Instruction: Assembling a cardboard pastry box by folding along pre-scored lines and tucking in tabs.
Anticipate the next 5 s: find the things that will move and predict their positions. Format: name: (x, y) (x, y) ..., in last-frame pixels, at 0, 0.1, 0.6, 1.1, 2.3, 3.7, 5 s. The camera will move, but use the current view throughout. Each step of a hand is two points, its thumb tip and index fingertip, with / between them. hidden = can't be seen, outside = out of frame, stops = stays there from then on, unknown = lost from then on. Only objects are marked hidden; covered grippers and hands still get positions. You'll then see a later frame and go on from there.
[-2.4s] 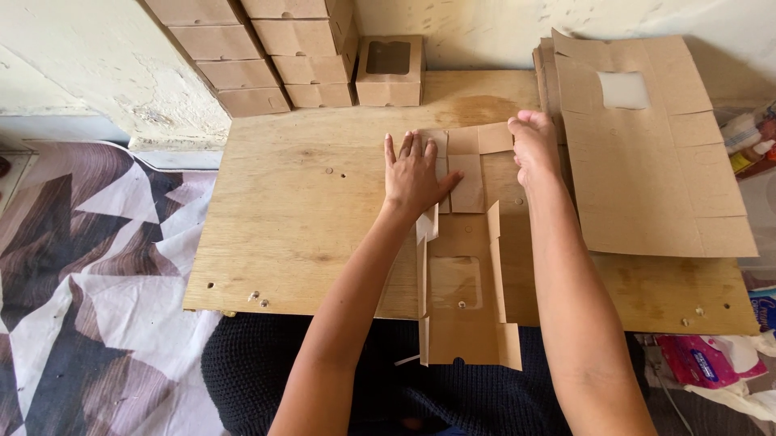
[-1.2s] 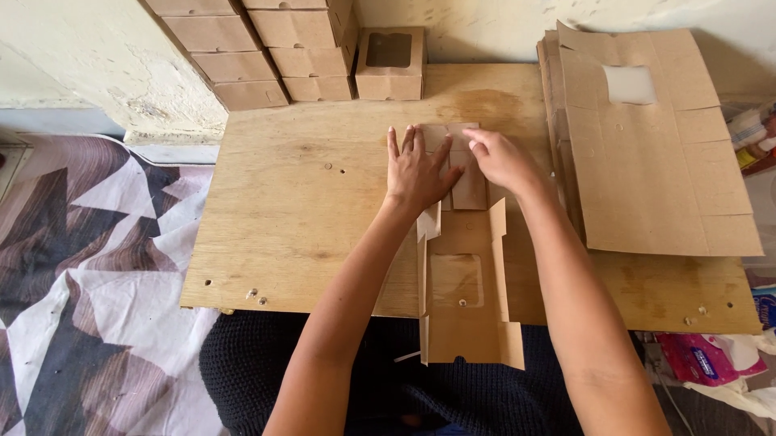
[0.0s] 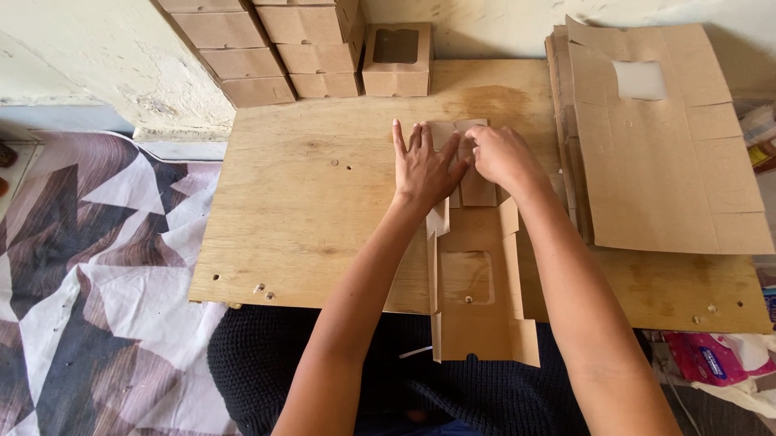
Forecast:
brown cardboard pastry box blank with window and folded flaps: (473, 237) (474, 236) (471, 235) (469, 233) (441, 238) (481, 184) (483, 181)
left hand: (468, 159)/(457, 134) (469, 159)/(457, 134) (466, 159)/(457, 132) (466, 157)/(455, 134) (443, 187)/(441, 191) (423, 178)/(408, 150) (421, 236)/(437, 225)
right hand: (478, 151)/(471, 147) (477, 157)/(472, 153) (475, 157)/(470, 148) (480, 158)/(480, 142) (543, 231)/(580, 205) (546, 259)/(574, 224) (530, 287)/(514, 273)

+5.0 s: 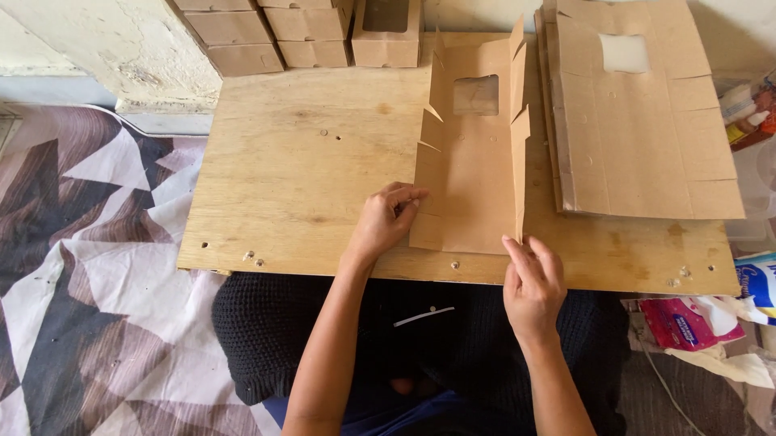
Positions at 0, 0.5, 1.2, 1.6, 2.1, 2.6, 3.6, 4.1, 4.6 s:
brown cardboard pastry box blank with window and folded flaps: (473, 150) (472, 149) (472, 146) (472, 145) (471, 142) (466, 136) (472, 129) (482, 126) (482, 124)
left hand: (413, 205)/(429, 193) (412, 212)/(430, 196) (436, 223)/(427, 197) (438, 216)/(427, 199) (447, 209)/(425, 196) (442, 203)/(426, 187) (441, 202)/(438, 180) (446, 192)/(448, 175) (458, 186)/(451, 169)
right hand: (518, 252)/(503, 238) (512, 245)/(506, 222) (495, 242)/(529, 201) (496, 237)/(528, 202) (485, 227)/(502, 225) (456, 212)/(470, 196) (464, 195)/(472, 157) (464, 197)/(466, 177) (468, 198)/(477, 170)

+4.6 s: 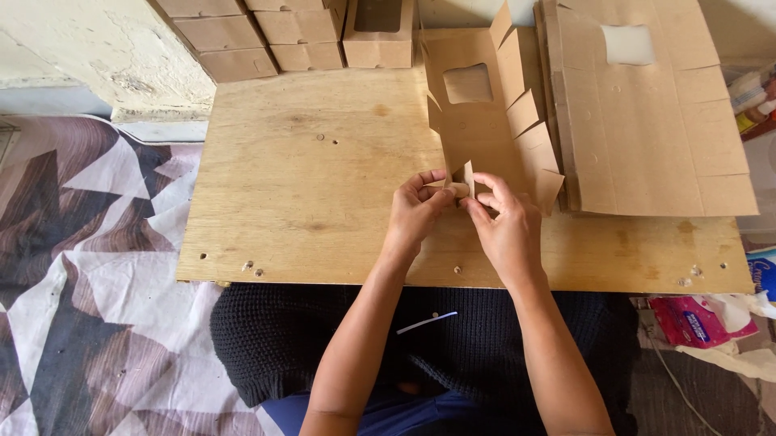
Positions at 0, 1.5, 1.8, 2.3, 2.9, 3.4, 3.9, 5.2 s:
right hand: (468, 203)/(476, 174) (469, 202)/(469, 181) (488, 196)/(473, 180) (483, 197)/(475, 176) (484, 190)/(476, 179) (488, 188)/(478, 172) (482, 190)/(471, 172) (487, 191)/(492, 200)

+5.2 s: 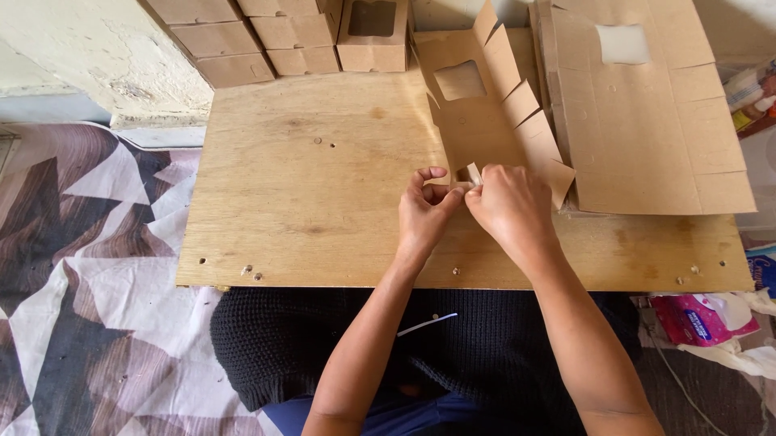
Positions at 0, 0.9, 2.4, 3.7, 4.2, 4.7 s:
left hand: (462, 194)/(449, 175) (465, 197)/(452, 178) (466, 179)/(449, 170) (461, 184)/(457, 180) (463, 183)/(457, 178) (469, 191)/(483, 180)
right hand: (483, 190)/(489, 199) (484, 190)/(484, 192) (479, 194)/(469, 184) (481, 189)/(477, 180) (474, 188)/(478, 192) (476, 185)/(480, 193)

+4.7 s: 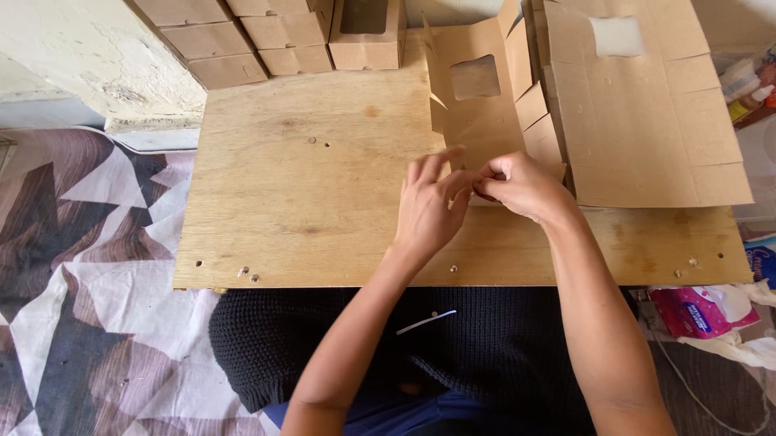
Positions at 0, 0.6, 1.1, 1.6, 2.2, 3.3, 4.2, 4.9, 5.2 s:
left hand: (467, 190)/(480, 179) (465, 183)/(458, 191) (460, 178)/(455, 198) (470, 190)/(466, 191) (475, 190)/(474, 189) (468, 216)/(457, 187) (460, 192)/(454, 183) (452, 186)/(457, 187) (460, 195)/(462, 181)
right hand: (473, 184)/(478, 192) (482, 190)/(481, 192) (484, 190)/(486, 190) (482, 192)/(479, 193) (481, 188)/(481, 190) (456, 196)/(463, 194) (460, 189)/(463, 184) (458, 192)/(463, 185) (472, 188)/(463, 185)

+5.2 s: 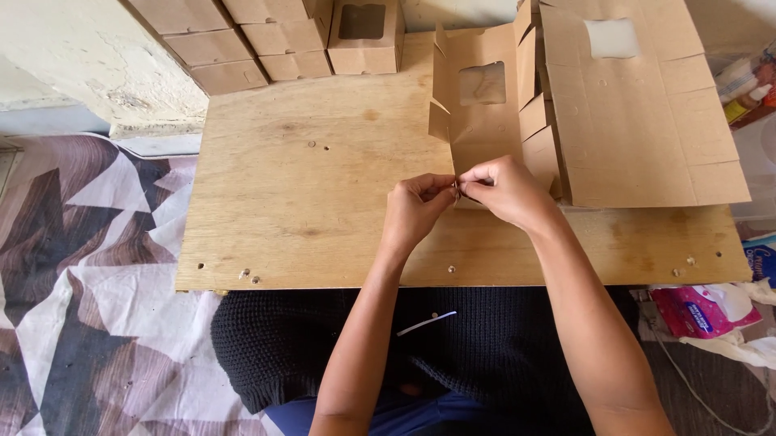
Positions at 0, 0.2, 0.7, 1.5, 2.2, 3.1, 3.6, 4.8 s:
brown cardboard pastry box blank with window and folded flaps: (486, 124) (486, 125) (484, 125) (471, 130) (471, 126) (470, 129) (458, 132) (466, 133)
left hand: (454, 196)/(455, 182) (454, 197)/(458, 185) (427, 187)/(446, 171) (446, 193)/(459, 173) (562, 169)/(552, 176) (522, 214)/(508, 187) (496, 198)/(489, 200) (487, 201)/(489, 207)
right hand: (465, 188)/(456, 186) (457, 196)/(466, 194) (450, 188)/(461, 192) (513, 199)/(512, 184) (522, 212)/(523, 215) (520, 211)/(527, 217) (518, 204)/(515, 208) (501, 198)/(513, 217)

